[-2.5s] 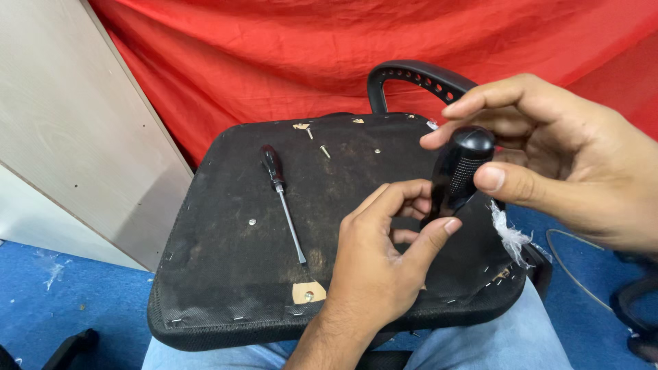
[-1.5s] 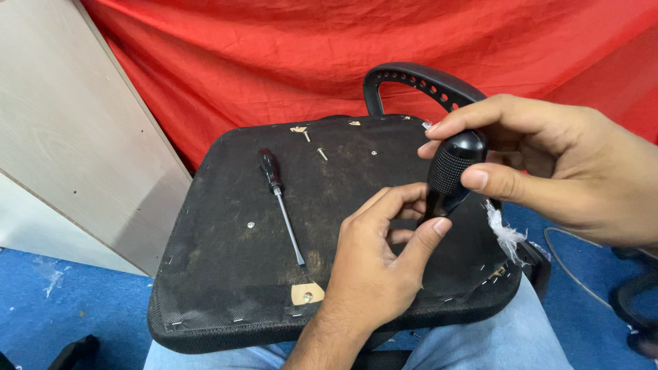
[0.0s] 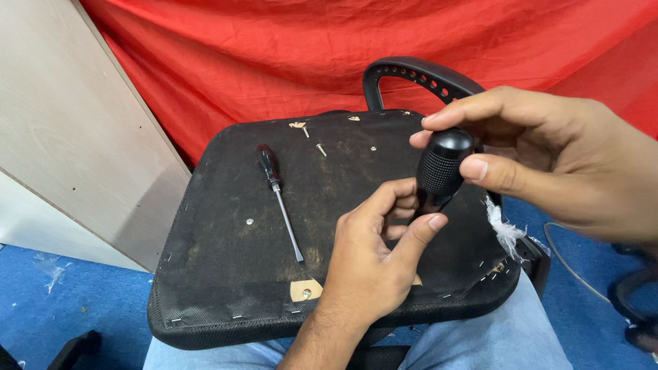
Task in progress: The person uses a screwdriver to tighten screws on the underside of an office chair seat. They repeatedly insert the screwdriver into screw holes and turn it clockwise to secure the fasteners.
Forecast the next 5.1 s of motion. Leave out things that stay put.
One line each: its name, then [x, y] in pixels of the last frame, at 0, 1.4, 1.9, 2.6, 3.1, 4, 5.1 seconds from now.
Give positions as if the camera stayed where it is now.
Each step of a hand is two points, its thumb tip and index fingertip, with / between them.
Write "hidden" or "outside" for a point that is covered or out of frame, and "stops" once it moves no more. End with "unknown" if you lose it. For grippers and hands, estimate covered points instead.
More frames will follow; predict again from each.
right hand: [471, 169]/[433, 125] [460, 171]/[453, 126] [452, 170]/[434, 128] [453, 171]/[428, 133] [441, 186]/[438, 136] [442, 189]/[439, 135] [461, 173]/[425, 127]

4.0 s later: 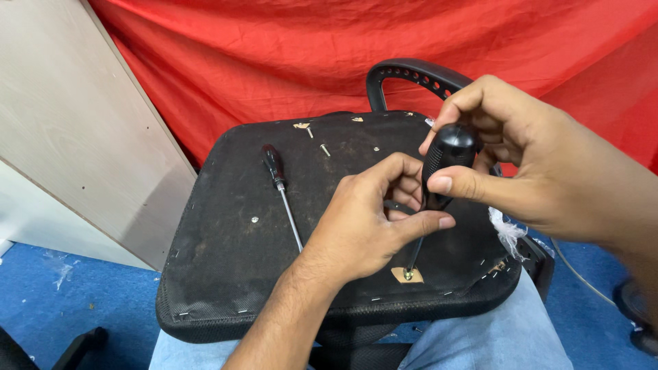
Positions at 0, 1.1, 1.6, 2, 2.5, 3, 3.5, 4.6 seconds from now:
left hand: [452, 222]/[433, 186] [442, 224]/[434, 188] [450, 222]/[429, 182] [438, 219]/[434, 173] [450, 219]/[432, 184] [444, 219]/[435, 170] [449, 220]/[440, 176] [431, 217]/[426, 162]
right hand: [442, 188]/[438, 134] [460, 172]/[425, 127] [440, 189]/[429, 142] [455, 163]/[425, 131] [436, 180]/[443, 143] [458, 167]/[433, 131] [455, 177]/[440, 130] [448, 174]/[423, 137]

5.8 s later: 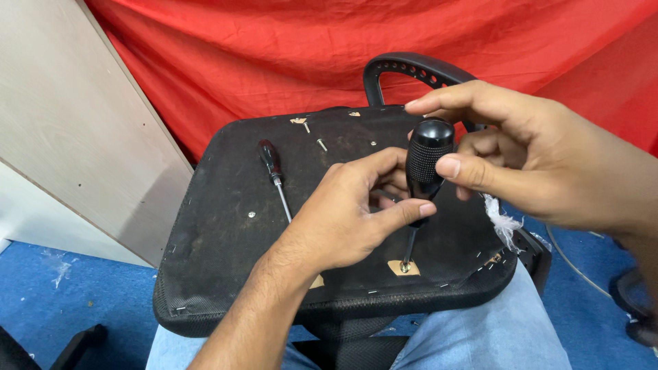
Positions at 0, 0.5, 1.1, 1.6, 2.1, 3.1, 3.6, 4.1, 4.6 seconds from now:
left hand: [434, 209]/[427, 179] [439, 217]/[413, 184] [439, 213]/[427, 163] [430, 212]/[423, 185] [444, 217]/[428, 178] [439, 218]/[430, 193] [450, 215]/[434, 182] [452, 221]/[440, 174] [443, 216]/[435, 189]
right hand: [444, 170]/[417, 117] [434, 174]/[428, 130] [438, 171]/[418, 124] [451, 161]/[419, 110] [441, 167]/[436, 130] [453, 158]/[420, 118] [437, 166]/[431, 132] [447, 161]/[429, 132] [461, 159]/[426, 124]

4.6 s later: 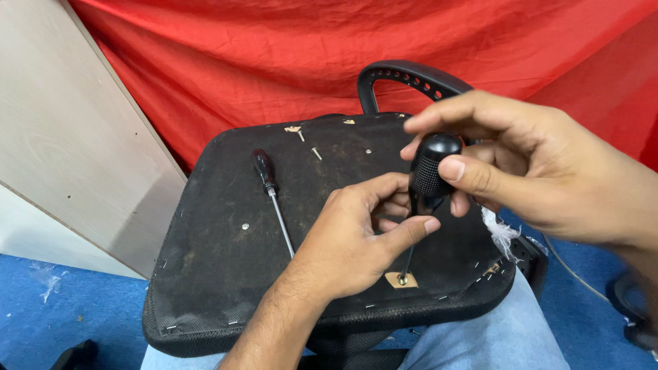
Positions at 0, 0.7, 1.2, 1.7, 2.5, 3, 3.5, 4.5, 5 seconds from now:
left hand: [437, 226]/[428, 198] [436, 225]/[429, 192] [444, 225]/[425, 191] [434, 221]/[428, 167] [437, 224]/[434, 182] [439, 231]/[429, 193] [437, 228]/[417, 193] [431, 224]/[425, 193] [444, 229]/[422, 200]
right hand: [452, 169]/[417, 134] [453, 167]/[423, 124] [440, 178]/[423, 139] [444, 173]/[419, 135] [446, 167]/[423, 138] [449, 167]/[426, 133] [447, 171]/[429, 136] [458, 161]/[429, 119] [439, 178]/[424, 142]

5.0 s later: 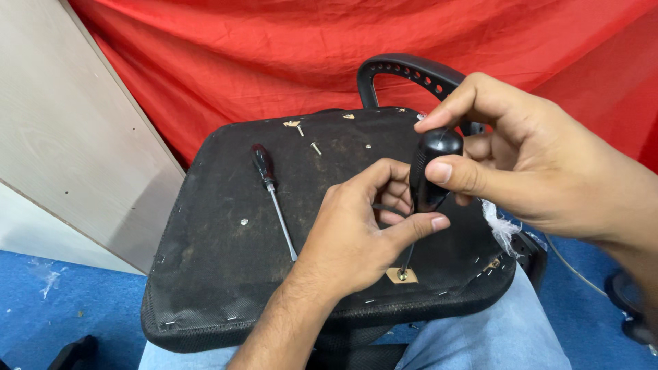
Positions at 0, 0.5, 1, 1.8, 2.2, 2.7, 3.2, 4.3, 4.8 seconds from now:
left hand: [445, 224]/[422, 195] [440, 220]/[436, 179] [439, 222]/[433, 185] [443, 222]/[429, 186] [438, 217]/[434, 181] [446, 223]/[430, 198] [447, 224]/[432, 169] [438, 222]/[426, 183] [442, 224]/[428, 170]
right hand: [440, 173]/[425, 137] [458, 157]/[430, 132] [461, 154]/[428, 120] [444, 168]/[426, 135] [455, 168]/[423, 133] [448, 175]/[427, 138] [456, 161]/[429, 132] [446, 167]/[425, 129] [453, 161]/[429, 126]

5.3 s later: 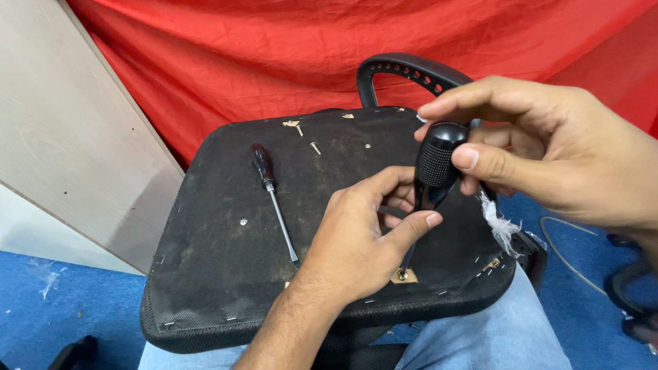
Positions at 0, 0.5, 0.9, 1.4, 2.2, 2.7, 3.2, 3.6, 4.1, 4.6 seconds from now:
left hand: [436, 221]/[430, 184] [447, 230]/[427, 185] [438, 218]/[432, 181] [445, 224]/[425, 188] [445, 233]/[426, 186] [441, 226]/[434, 187] [447, 223]/[434, 194] [447, 225]/[438, 187] [452, 228]/[430, 193] [445, 230]/[433, 183]
right hand: [465, 154]/[433, 116] [454, 164]/[436, 128] [460, 158]/[429, 123] [453, 170]/[438, 138] [455, 168]/[432, 138] [458, 160]/[431, 129] [451, 166]/[436, 143] [460, 163]/[431, 137] [448, 167]/[427, 146] [464, 162]/[438, 146]

